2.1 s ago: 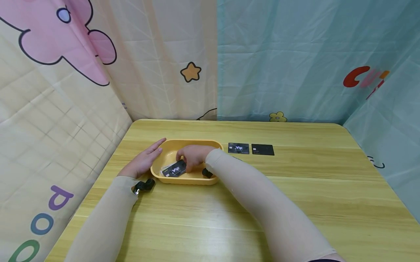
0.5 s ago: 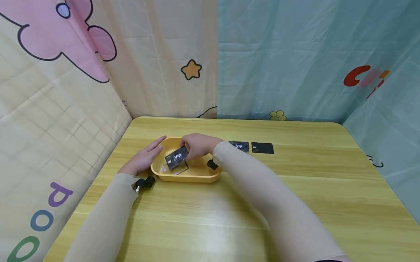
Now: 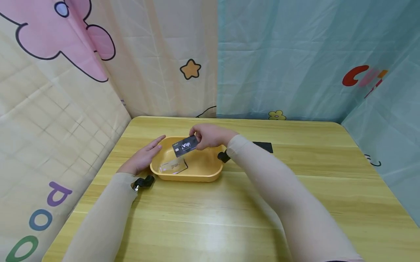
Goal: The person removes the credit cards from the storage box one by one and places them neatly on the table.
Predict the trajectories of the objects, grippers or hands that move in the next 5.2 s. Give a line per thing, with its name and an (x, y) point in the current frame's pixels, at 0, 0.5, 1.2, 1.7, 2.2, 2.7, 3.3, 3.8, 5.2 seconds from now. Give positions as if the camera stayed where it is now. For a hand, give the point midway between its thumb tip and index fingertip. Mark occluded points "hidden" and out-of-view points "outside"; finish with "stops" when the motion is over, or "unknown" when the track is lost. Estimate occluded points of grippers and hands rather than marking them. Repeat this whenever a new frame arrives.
black VIP card: (185, 146) (222, 130) (274, 135) (285, 145) (286, 147) stops
right hand: (192, 143) (229, 129) (281, 137) (293, 145) (294, 149) stops

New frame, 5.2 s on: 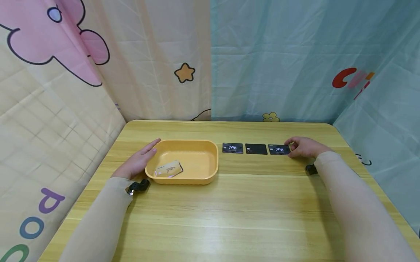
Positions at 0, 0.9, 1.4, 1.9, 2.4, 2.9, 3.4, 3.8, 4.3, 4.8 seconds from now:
right hand: (286, 151) (287, 151) (278, 136) (245, 128) (216, 129) (192, 136) (177, 145) (172, 150) (170, 158) (172, 163)

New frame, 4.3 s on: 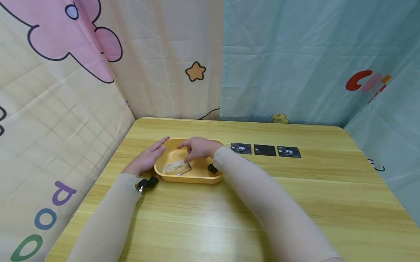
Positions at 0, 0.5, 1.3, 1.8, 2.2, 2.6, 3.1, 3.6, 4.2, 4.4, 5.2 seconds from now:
gold and white card: (177, 168) (177, 168) (177, 168) (177, 167) (177, 167) (177, 167) (177, 167) (177, 164) (179, 155) (184, 149) (202, 140)
right hand: (178, 156) (180, 162) (182, 167) (183, 168) (183, 168) (184, 167) (183, 165) (183, 161) (186, 152) (191, 147) (211, 139)

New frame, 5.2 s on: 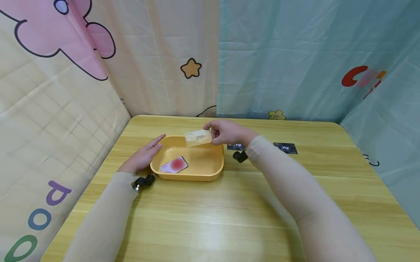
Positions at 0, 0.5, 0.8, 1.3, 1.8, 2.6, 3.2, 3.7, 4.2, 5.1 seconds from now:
gold and white card: (198, 138) (216, 136) (229, 140) (239, 148) (240, 157) stops
right hand: (207, 136) (224, 138) (237, 141) (248, 149) (248, 157) (246, 161) stops

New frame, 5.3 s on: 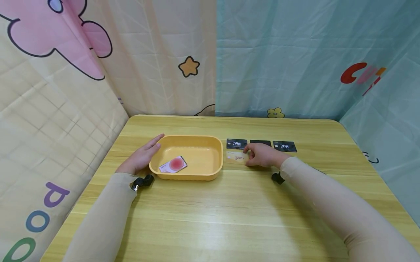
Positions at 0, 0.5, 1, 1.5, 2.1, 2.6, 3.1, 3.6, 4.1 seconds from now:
right hand: (244, 160) (243, 160) (240, 147) (222, 138) (190, 139) (170, 146) (170, 160) (175, 165) (178, 167)

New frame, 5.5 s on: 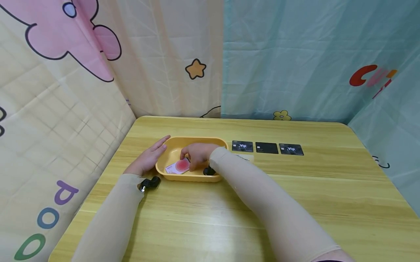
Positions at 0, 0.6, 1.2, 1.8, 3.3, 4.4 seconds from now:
pink and white card: (178, 167) (179, 166) (179, 166) (177, 164) (205, 144) (263, 151)
right hand: (184, 168) (183, 168) (183, 166) (181, 162) (211, 144) (270, 152)

